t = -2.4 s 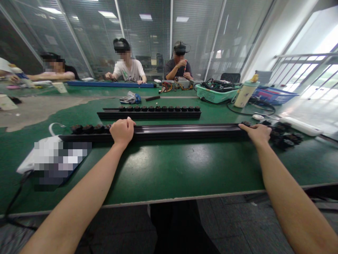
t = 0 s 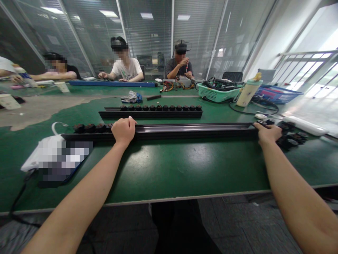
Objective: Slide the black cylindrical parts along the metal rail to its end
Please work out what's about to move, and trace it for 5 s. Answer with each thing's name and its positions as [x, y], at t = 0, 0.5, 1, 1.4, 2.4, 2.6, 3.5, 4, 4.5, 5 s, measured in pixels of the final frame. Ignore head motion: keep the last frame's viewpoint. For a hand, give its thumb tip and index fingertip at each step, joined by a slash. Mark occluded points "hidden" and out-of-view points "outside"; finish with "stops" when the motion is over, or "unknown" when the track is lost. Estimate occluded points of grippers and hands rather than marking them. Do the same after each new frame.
black cylindrical part: [263, 125] [269, 125] [275, 124] hidden hidden hidden hidden hidden hidden hidden
black cylindrical part: hidden hidden hidden hidden [129, 126] [129, 126] [129, 128] [130, 128] [136, 126] [140, 126]
left hand: [130, 117]/[135, 123] [130, 118]/[135, 123] [130, 117]/[135, 123] [129, 118]/[134, 124] [122, 120]/[131, 118] [120, 119]/[131, 117] [109, 119]/[119, 122] [109, 120]/[113, 121] [113, 116]/[117, 116] [125, 120]/[128, 123]

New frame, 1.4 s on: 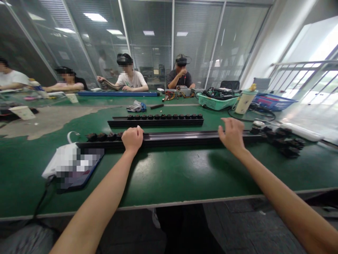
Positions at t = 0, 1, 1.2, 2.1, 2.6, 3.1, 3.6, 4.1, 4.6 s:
black cylindrical part: hidden [139, 134] [139, 135] [138, 136] [139, 136] [145, 134] [148, 134] stops
left hand: [138, 127]/[142, 132] [133, 129]/[140, 127] [132, 128]/[141, 126] [122, 128]/[129, 130] [121, 129]/[124, 129] [125, 126]/[128, 125] [135, 129]/[137, 131] stops
right hand: [221, 128]/[221, 120] [137, 137]/[137, 131] [136, 138]/[138, 133] [135, 138]/[139, 136] [135, 138]/[139, 135] [141, 135]/[144, 133] [144, 137]/[149, 133] stops

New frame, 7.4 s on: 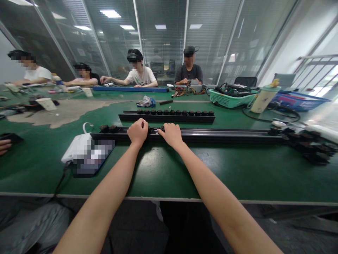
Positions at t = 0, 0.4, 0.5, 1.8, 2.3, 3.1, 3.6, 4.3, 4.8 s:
black cylindrical part: [163, 128] [164, 128] [164, 129] [168, 128] [168, 128] [169, 128] stops
right hand: [159, 130]/[164, 130] [160, 130]/[165, 130] [161, 130]/[165, 130] [164, 130]/[168, 129] [165, 129]/[169, 129] [167, 129]/[171, 129] [168, 129]/[172, 128] stops

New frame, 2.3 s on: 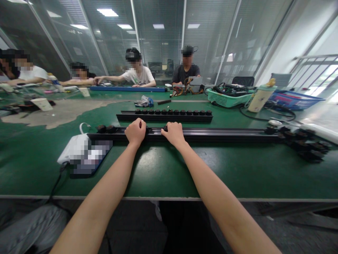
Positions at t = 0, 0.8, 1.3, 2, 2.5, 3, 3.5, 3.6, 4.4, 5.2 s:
black cylindrical part: [166, 128] [167, 128] [169, 128] [169, 128] [170, 128] [171, 128] [172, 128] [172, 128] [174, 128] [175, 128]
right hand: [162, 129]/[167, 129] [165, 129]/[169, 128] [166, 129]/[170, 128] [167, 128]/[170, 128] [167, 128]/[171, 127] [168, 128]/[172, 126] [170, 127]/[174, 126] [170, 127]/[175, 126] [172, 127]/[177, 126] [173, 127]/[178, 125]

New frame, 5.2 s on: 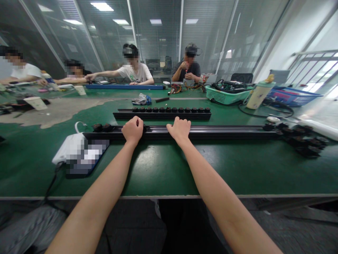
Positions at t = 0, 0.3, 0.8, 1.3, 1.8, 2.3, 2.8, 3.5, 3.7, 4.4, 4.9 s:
right hand: [171, 124]/[175, 123] [172, 124]/[176, 123] [174, 124]/[178, 123] [174, 124]/[179, 123] [176, 123]/[181, 123] [177, 123]/[182, 123] [178, 122]/[183, 123] [180, 122]/[184, 123] [180, 122]/[184, 123] [181, 123]/[185, 123] [180, 125]/[183, 123]

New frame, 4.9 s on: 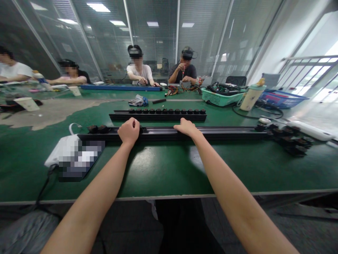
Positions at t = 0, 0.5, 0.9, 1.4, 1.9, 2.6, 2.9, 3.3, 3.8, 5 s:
right hand: [176, 127]/[180, 125] [177, 129]/[181, 128] [179, 128]/[181, 128] [178, 129]/[181, 129] [178, 129]/[181, 128] [178, 129]/[182, 129] [179, 129]/[182, 129] [180, 129]/[183, 129] [181, 129]/[184, 129] [184, 130]/[186, 128]

